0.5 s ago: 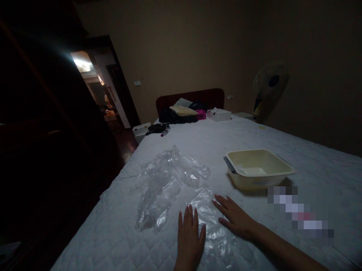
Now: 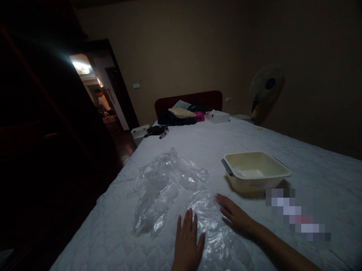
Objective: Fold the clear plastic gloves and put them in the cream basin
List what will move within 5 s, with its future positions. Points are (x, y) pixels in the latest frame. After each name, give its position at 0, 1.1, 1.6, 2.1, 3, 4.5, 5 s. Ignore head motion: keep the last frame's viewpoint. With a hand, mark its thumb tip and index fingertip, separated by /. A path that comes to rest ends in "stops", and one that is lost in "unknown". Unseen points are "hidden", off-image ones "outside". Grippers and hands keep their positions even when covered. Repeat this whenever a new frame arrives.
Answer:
clear plastic glove: (213, 228) (210, 221) stops
left hand: (202, 233)/(198, 215) (196, 235)/(201, 223) (199, 248)/(204, 238) (199, 247)/(203, 239) (198, 249)/(204, 241) (201, 242)/(205, 234) (201, 241)/(205, 234)
right hand: (221, 210)/(216, 196) (218, 241)/(208, 234) (220, 255)/(209, 250) (218, 252)/(209, 245) (212, 257)/(204, 254) (214, 230)/(210, 225) (215, 228)/(214, 229)

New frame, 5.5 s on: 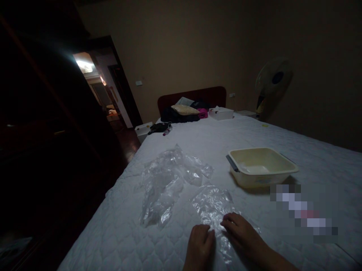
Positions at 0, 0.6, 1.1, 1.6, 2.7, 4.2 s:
left hand: (211, 234)/(213, 231) (218, 243)/(219, 240) (218, 243)/(218, 241) (219, 245)/(218, 241) (216, 241)/(217, 240) (206, 235)/(212, 231)
right hand: (227, 229)/(221, 226) (230, 236)/(223, 238) (228, 234)/(224, 240) (233, 239)/(225, 241) (221, 229)/(219, 231) (238, 236)/(227, 231)

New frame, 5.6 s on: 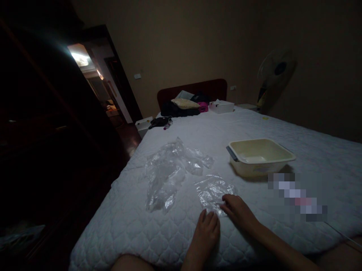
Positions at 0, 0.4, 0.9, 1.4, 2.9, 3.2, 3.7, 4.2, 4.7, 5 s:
left hand: (218, 226)/(220, 221) (218, 226)/(220, 222) (218, 227)/(220, 222) (218, 226)/(220, 221) (227, 237)/(225, 221) (227, 238)/(225, 221) (226, 236)/(225, 220) (223, 229)/(221, 216) unknown
right hand: (223, 206)/(223, 203) (223, 199)/(223, 197) (223, 192)/(222, 190) (219, 203)/(216, 205) (229, 207)/(230, 204) (227, 207)/(225, 207) (224, 210)/(221, 212) (236, 201)/(230, 197) (239, 195)/(238, 190) (238, 193)/(237, 193)

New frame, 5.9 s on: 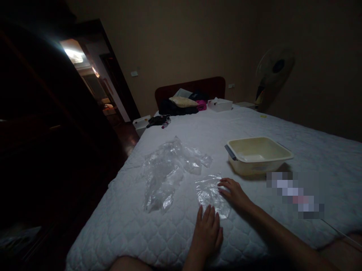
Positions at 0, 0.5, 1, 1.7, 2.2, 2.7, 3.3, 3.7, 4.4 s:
left hand: (222, 229)/(220, 214) (222, 228)/(220, 214) (205, 217)/(209, 207) (194, 184)/(196, 186) (194, 186)/(194, 190) (195, 191)/(196, 190) (196, 191)/(197, 191) (196, 190)/(197, 189) (193, 192)/(197, 193)
right hand: (221, 189)/(219, 186) (218, 199)/(218, 199) (218, 197)/(218, 194) (223, 181)/(222, 183) (226, 180)/(229, 184) (225, 186)/(224, 186) (226, 186)/(225, 188) (228, 186)/(228, 187) (226, 188)/(224, 184)

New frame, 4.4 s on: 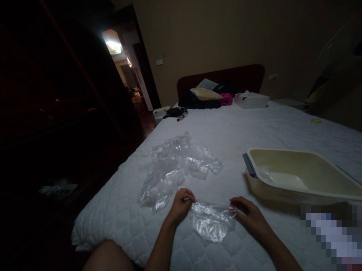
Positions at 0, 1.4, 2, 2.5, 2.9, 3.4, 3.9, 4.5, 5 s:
clear plastic glove: (212, 221) (211, 220) (206, 217) (205, 218) (206, 219) (210, 225) (209, 225) (205, 222) (198, 216)
left hand: (191, 200)/(194, 202) (190, 208)/(193, 205) unknown
right hand: (232, 208)/(231, 202) (234, 205)/(233, 201) (224, 211)/(225, 208) (221, 212)/(224, 205) (222, 215)/(223, 213) (229, 207)/(226, 199) (198, 257)/(197, 223) (224, 234)/(220, 212) (207, 233)/(197, 219)

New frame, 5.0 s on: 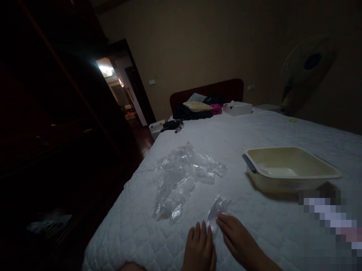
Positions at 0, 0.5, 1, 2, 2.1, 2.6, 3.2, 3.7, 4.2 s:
clear plastic glove: (215, 218) (221, 233) (220, 230) (214, 215) (214, 216) (213, 216) (214, 212) (219, 216) (228, 204)
left hand: (213, 246)/(212, 229) (215, 237)/(219, 230) (214, 234)/(217, 228) (210, 218)/(208, 210) (210, 219)/(209, 209) (208, 219)/(213, 216) (211, 224)/(216, 214) (211, 223)/(212, 212) unknown
right hand: (226, 233)/(215, 221) (233, 237)/(223, 236) (229, 235)/(222, 227) (221, 218)/(221, 214) (222, 219)/(222, 213) (226, 228)/(216, 218) (226, 230)/(216, 217) (229, 223)/(223, 219) (233, 199)/(231, 200)

